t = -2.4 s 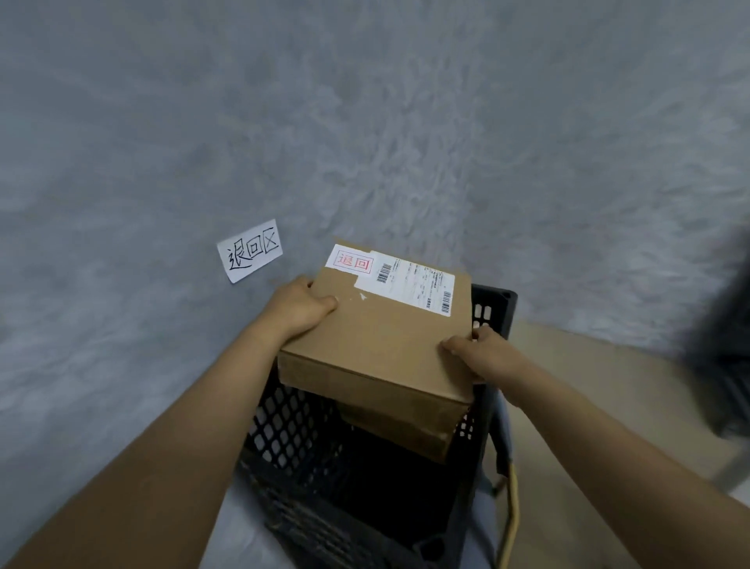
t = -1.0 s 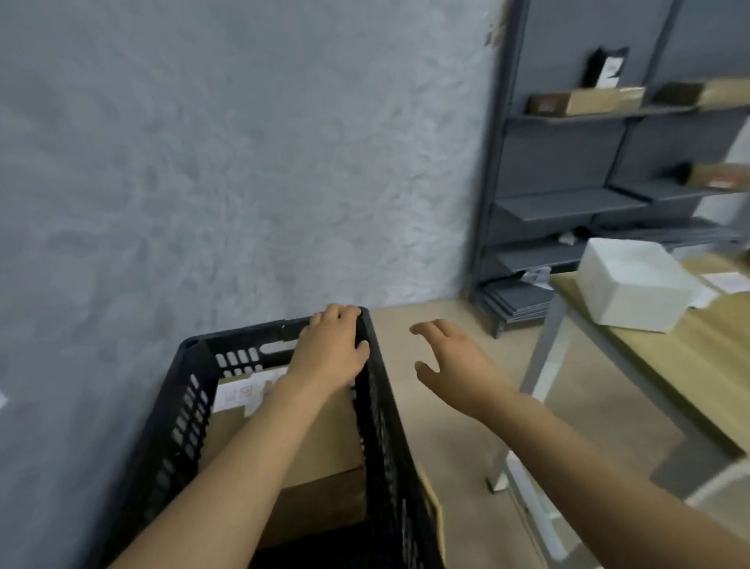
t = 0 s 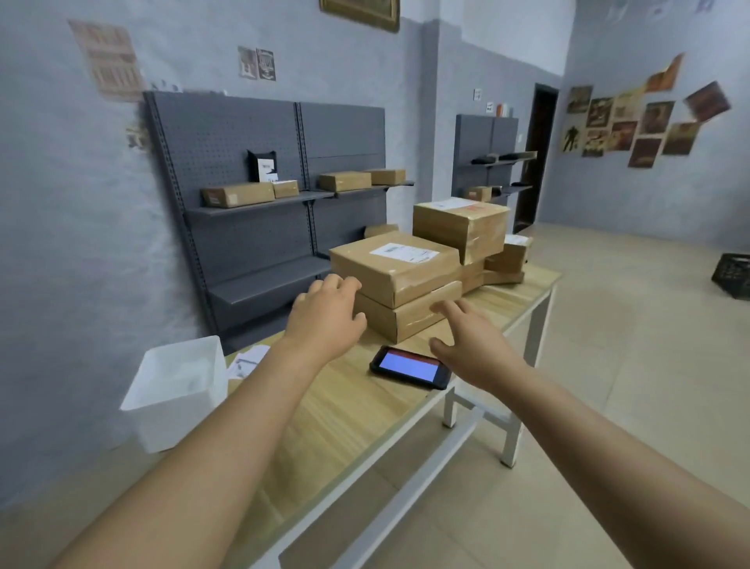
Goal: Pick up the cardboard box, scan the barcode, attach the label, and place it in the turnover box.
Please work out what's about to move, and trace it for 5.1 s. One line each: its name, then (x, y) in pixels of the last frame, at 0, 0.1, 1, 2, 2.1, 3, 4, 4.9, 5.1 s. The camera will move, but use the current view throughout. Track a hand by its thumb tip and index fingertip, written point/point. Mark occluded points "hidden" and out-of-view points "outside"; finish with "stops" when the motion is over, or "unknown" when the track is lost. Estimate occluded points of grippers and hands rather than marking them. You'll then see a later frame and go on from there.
flat taped cardboard box: (395, 265) (395, 265) (400, 264) (338, 388) (334, 397) (319, 414) (315, 416) stops
black handheld barcode scanner: (410, 367) (410, 367) (410, 367) (410, 367) (410, 367) (398, 374) (428, 377) (435, 372) (434, 367)
left hand: (360, 308)/(356, 280) (368, 290)/(362, 267) (377, 268)/(355, 287) (310, 409)/(282, 417) (307, 426)/(280, 431) (282, 438)/(256, 461) (287, 437)/(252, 460) (289, 441)/(253, 463) (288, 441)/(243, 453)
right hand: (428, 336)/(429, 302) (432, 316)/(434, 286) (432, 256)/(443, 252) (390, 373)/(401, 363) (388, 388)/(397, 367) (399, 387)/(407, 359) (437, 401)/(452, 369) (447, 393)/(460, 361) (444, 380)/(455, 355)

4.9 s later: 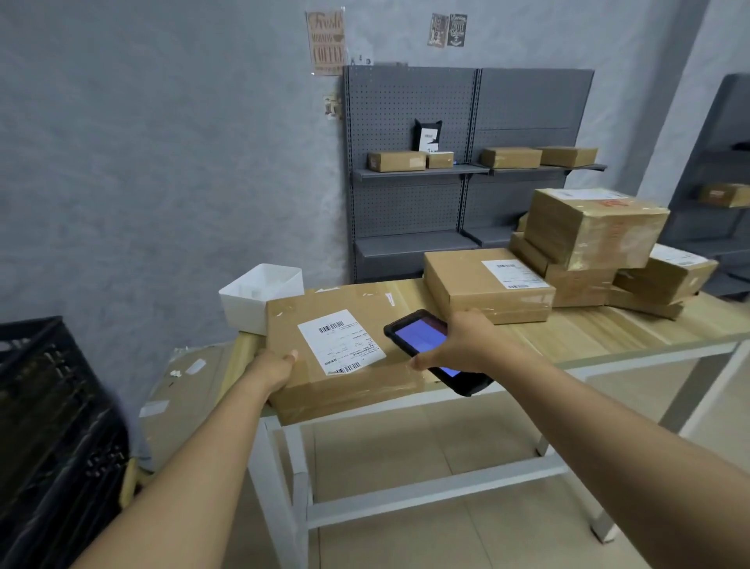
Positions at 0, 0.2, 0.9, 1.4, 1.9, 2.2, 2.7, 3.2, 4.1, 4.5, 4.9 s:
black handheld barcode scanner: (436, 351) (454, 351) (442, 358) (449, 364) stops
white label with red stamp: (390, 299) (390, 299) (390, 299) (390, 299) (378, 297) (377, 286) (346, 247) (337, 252) stops
left hand: (294, 348)/(274, 354) (294, 348)/(270, 344) (296, 323)/(286, 310) (320, 268)/(324, 260) (316, 253)/(322, 248) (329, 258)/(332, 253) (338, 252)/(338, 255) (327, 249)/(309, 237) (332, 251)/(333, 247) stops
right hand: (408, 363)/(444, 344) (432, 358)/(464, 344) (427, 358)/(453, 344) (399, 296)/(399, 289) (381, 300)/(383, 288) (381, 280)/(384, 279) (354, 238)/(356, 248) (351, 247)/(351, 257) (335, 247)/(333, 250) stops

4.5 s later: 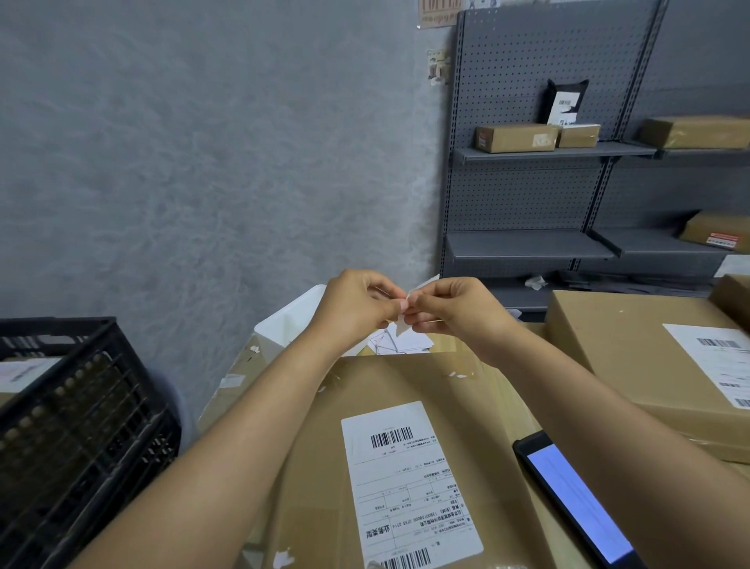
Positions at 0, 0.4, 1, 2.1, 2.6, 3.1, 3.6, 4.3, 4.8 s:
white label with red stamp: (409, 305) (407, 314) (403, 314) (263, 279) (245, 291) (280, 283) (364, 291) (394, 369) (392, 377)
label backing paper: hidden hidden (415, 317) (336, 284) (318, 289) hidden hidden hidden hidden
left hand: (405, 303)/(404, 300) (404, 301)/(405, 300) (390, 297)/(396, 303) (235, 269)/(240, 269) (218, 281)/(226, 282) (259, 271)/(265, 275) (330, 274)/(332, 278) (370, 369)/(371, 361) (378, 376)/(379, 360)
right hand: (409, 298)/(404, 307) (412, 299)/(406, 308) (424, 304)/(423, 311) (340, 287)/(342, 297) (317, 302)/(326, 295) (309, 278)/(313, 272) (386, 278)/(393, 288) (420, 366)/(410, 362) (405, 376)/(404, 365)

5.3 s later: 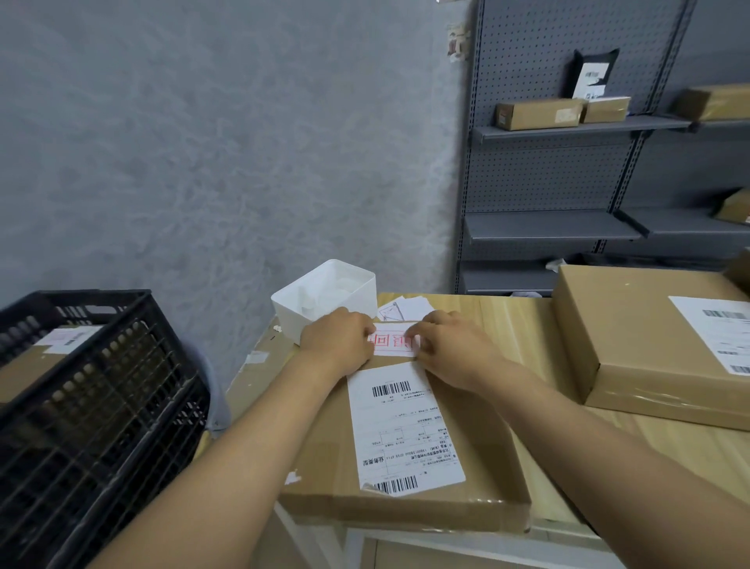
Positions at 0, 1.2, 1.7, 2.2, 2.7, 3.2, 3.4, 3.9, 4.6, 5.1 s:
flat taped cardboard box: (404, 425) (79, 464) outside outside (43, 351) (67, 333) stops
white label with red stamp: (393, 340) (52, 368) outside outside (53, 307) stops
left hand: (373, 336)/(378, 327) outside outside outside outside (12, 316)/(29, 299) (56, 312)/(76, 293) (233, 379)/(261, 349) (550, 351)/(555, 333) (597, 321)/(568, 318)
right hand: (415, 340)/(405, 331) (131, 399)/(175, 390) outside/(5, 315) (6, 311)/(46, 297) (61, 329)/(101, 315) (54, 323)/(79, 298) (90, 333)/(111, 300) (279, 429)/(311, 377) (655, 435)/(698, 391) outside

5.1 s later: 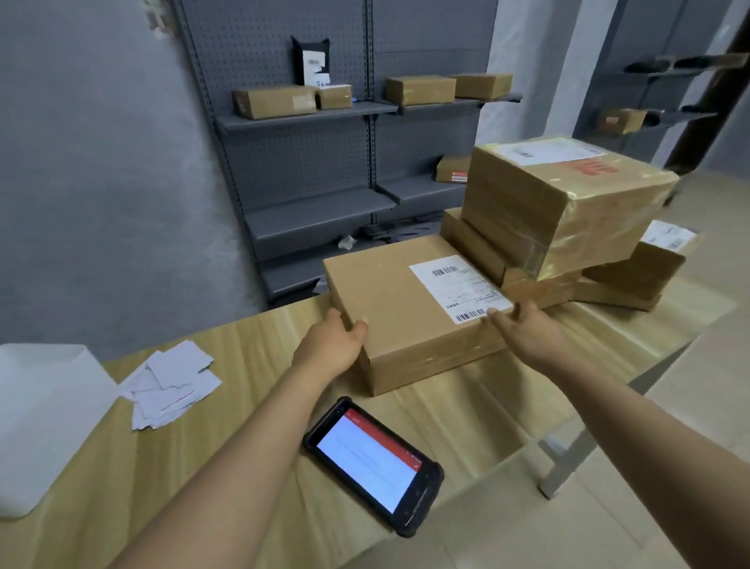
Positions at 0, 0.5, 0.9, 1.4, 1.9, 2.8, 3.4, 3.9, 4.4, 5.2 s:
plain cardboard box with shipping label: (420, 305) (379, 297) (230, 413) outside (166, 563) (180, 535) (175, 542) (180, 526) (181, 528) (166, 551)
black handheld barcode scanner: (373, 463) (373, 463) (373, 463) (373, 463) (356, 461) (355, 432) (347, 519) (353, 565) outside outside
left hand: (363, 315)/(343, 317) (323, 320)/(307, 313) (111, 474)/(95, 481) outside outside outside outside outside outside outside
right hand: (490, 309)/(512, 312) (448, 305)/(470, 290) (332, 418)/(365, 389) outside/(302, 562) (344, 522)/(358, 492) (316, 476)/(367, 434) outside/(357, 514) outside outside outside

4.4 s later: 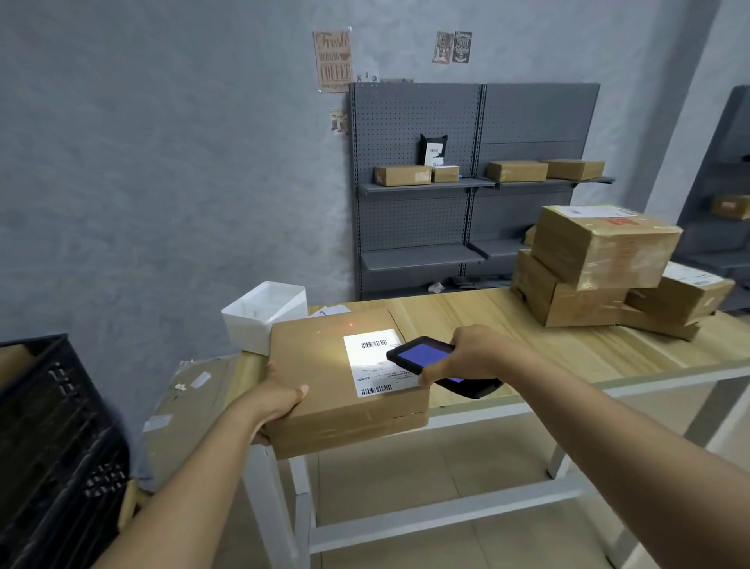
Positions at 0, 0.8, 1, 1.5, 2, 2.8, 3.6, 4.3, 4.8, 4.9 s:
plain cardboard box with shipping label: (346, 375) (347, 371) (348, 374) (346, 378) (338, 391) (350, 378) stops
black handheld barcode scanner: (443, 366) (445, 368) (462, 373) (454, 376) (439, 370) (432, 368) stops
left hand: (303, 385)/(275, 360) (304, 398)/(261, 362) (305, 391)/(266, 359) (309, 384)/(273, 361) (300, 317)/(298, 313) (286, 280)/(288, 284) (303, 277)/(306, 279) (317, 286)/(322, 285) stops
right hand: (416, 379)/(450, 361) (414, 382)/(457, 366) (431, 384)/(473, 366) (431, 380)/(466, 365) (412, 372)/(440, 352) (341, 309)/(336, 299) (341, 305)/(347, 302) (333, 325)/(329, 305) (335, 311)/(337, 302) (336, 305)/(340, 299)

